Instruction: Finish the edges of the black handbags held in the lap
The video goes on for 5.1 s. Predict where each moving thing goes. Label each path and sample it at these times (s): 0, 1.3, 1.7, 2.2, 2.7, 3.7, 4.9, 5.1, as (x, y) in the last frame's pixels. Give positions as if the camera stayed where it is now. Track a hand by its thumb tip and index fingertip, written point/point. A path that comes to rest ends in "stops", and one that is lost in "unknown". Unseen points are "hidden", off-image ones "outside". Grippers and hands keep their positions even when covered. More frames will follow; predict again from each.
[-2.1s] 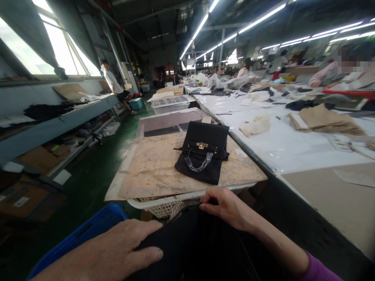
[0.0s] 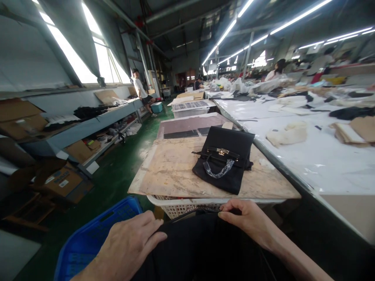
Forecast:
black handbag: (196, 248) (211, 243) (210, 240) (214, 238) (218, 242) (200, 251) (187, 260) (204, 256)
left hand: (163, 233)/(164, 227) (195, 220)/(183, 229) (196, 219)/(185, 225) (208, 214)/(203, 223) (208, 221)/(205, 225) (188, 222)/(170, 233) (146, 248)/(140, 253) (183, 238)/(180, 225)
right hand: (220, 212)/(223, 217) (223, 214)/(227, 219) (223, 217)/(225, 220) (224, 217)/(226, 219) (225, 219)/(230, 221) (218, 220)/(215, 229) (215, 221)/(213, 221) (215, 222)/(215, 213)

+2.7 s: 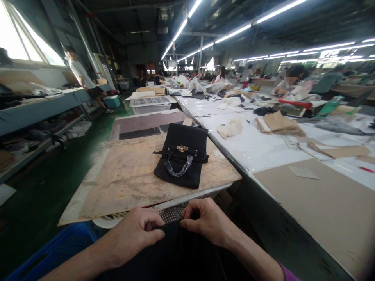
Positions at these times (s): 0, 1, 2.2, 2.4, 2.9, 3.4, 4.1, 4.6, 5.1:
black handbag: (176, 254) (152, 279) outside (160, 279) (174, 265) outside outside stops
left hand: (164, 233)/(162, 238) (137, 247)/(111, 274) outside (125, 280)/(126, 255) (178, 225)/(174, 231) (163, 261)/(175, 255) (186, 254)/(197, 261) (180, 251)/(190, 245) (180, 261)/(195, 259)
right hand: (183, 223)/(187, 224) (174, 230)/(171, 241) (171, 231)/(170, 230) (172, 231)/(172, 220) (223, 276)/(210, 217) outside/(243, 265) outside/(236, 276) outside/(236, 277) (244, 278)/(230, 269)

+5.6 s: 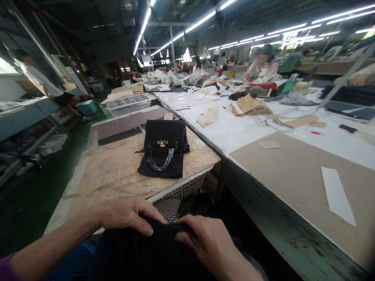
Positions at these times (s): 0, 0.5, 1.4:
black handbag: (155, 254) (149, 260) (139, 263)
left hand: (154, 238)/(170, 232) (149, 242)/(167, 235) (150, 238)/(155, 239)
right hand: (179, 236)/(177, 229) (176, 246)/(166, 234) (160, 233)/(171, 240)

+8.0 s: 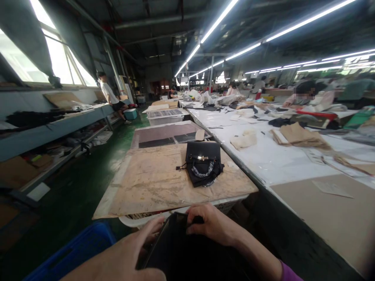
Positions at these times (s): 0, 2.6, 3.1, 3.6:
black handbag: (182, 254) (195, 246) (192, 246) (183, 253)
right hand: (189, 233)/(188, 228) (198, 223)/(201, 224) (197, 217)/(200, 219) (191, 209)/(197, 215)

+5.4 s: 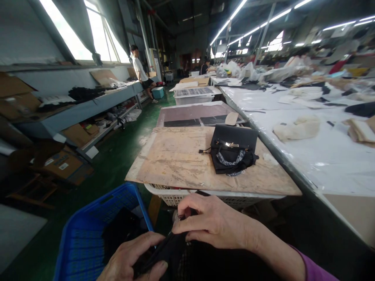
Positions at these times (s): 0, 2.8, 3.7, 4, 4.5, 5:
black handbag: (196, 258) (186, 236) (185, 244) (184, 243) (191, 237) (196, 226)
left hand: (163, 264)/(169, 251) (154, 238)/(161, 241) (154, 234)/(138, 255) (144, 243)/(132, 259) (184, 212)/(182, 216) (184, 203)/(177, 215)
right hand: (186, 239)/(176, 233) (188, 201)/(190, 204) (184, 208)/(187, 209) (184, 209)/(187, 211) (184, 207)/(184, 207) (203, 218)/(204, 202)

